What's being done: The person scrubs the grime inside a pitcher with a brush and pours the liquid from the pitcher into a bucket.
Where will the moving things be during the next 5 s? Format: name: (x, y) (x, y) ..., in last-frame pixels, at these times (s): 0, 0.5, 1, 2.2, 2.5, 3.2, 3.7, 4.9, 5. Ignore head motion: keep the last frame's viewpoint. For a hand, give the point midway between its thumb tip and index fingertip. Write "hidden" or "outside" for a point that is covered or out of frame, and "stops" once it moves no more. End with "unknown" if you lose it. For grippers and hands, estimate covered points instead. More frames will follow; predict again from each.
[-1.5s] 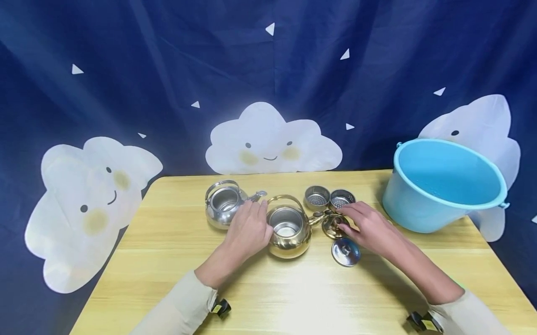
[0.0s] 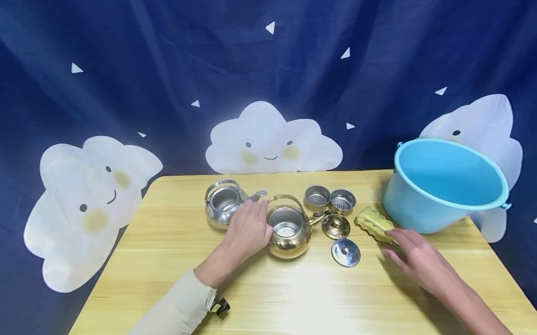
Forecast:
yellow sponge brush with green handle: (394, 239) (394, 239) (410, 250) (413, 247) (414, 244) (408, 234) (395, 228) (369, 217) (366, 217)
right hand: (385, 242) (400, 247) (407, 247) (415, 244) (415, 241) (408, 236) (396, 228) (368, 217) (365, 216)

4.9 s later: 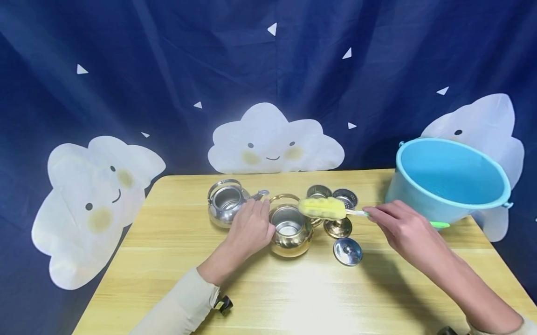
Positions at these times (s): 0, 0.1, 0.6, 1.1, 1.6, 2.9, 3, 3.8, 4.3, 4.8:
yellow sponge brush with green handle: (369, 214) (366, 214) (351, 215) (347, 213) (340, 203) (332, 213) (332, 216) (328, 226) (322, 228) (316, 212)
right hand: (369, 215) (367, 215) (354, 212) (349, 213) (344, 207) (322, 220) (322, 221) (320, 222) (321, 229) (321, 221)

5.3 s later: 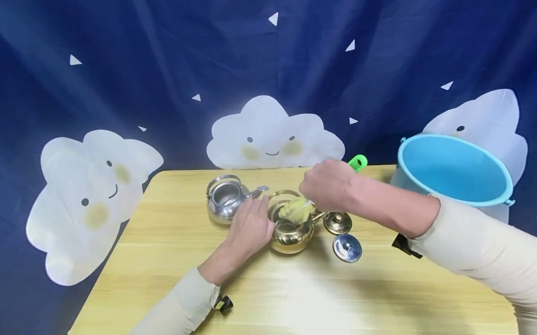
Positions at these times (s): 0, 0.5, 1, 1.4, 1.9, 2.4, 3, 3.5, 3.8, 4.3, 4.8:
yellow sponge brush with green handle: (319, 191) (329, 193) (333, 202) (334, 208) (337, 210) (349, 207) (368, 211) (378, 218) (393, 224) (398, 230) (405, 238)
right hand: (321, 195) (329, 198) (330, 208) (330, 215) (327, 213) (339, 208) (363, 213) (375, 218) (389, 221) (396, 228) (404, 236)

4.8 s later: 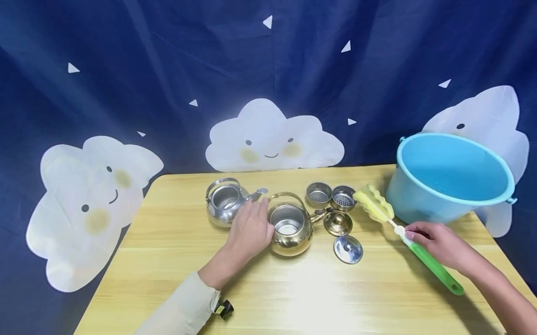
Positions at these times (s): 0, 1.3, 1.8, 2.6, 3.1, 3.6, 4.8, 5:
yellow sponge brush with green handle: (406, 238) (417, 256) (417, 256) (414, 252) stops
right hand: (405, 236) (415, 248) (415, 248) (401, 234) (378, 228) (359, 225) (326, 222) (324, 220)

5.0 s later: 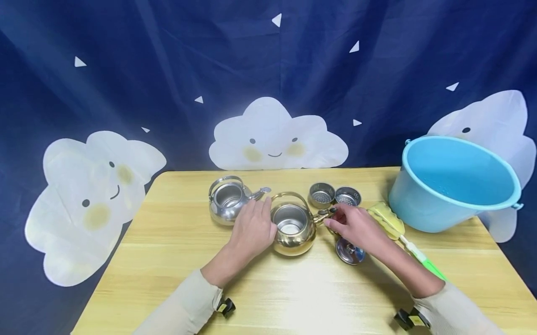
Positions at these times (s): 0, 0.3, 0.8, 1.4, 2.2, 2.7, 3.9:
gold metal teapot pitcher: (293, 230) (293, 230) (293, 229) (293, 229) (296, 227) (309, 214) hidden
left hand: (267, 208) (268, 208) (266, 208) (264, 216) (270, 222) (283, 211) unknown
right hand: (327, 220) (325, 217) (323, 218) (322, 218) (325, 217) (342, 204) unknown

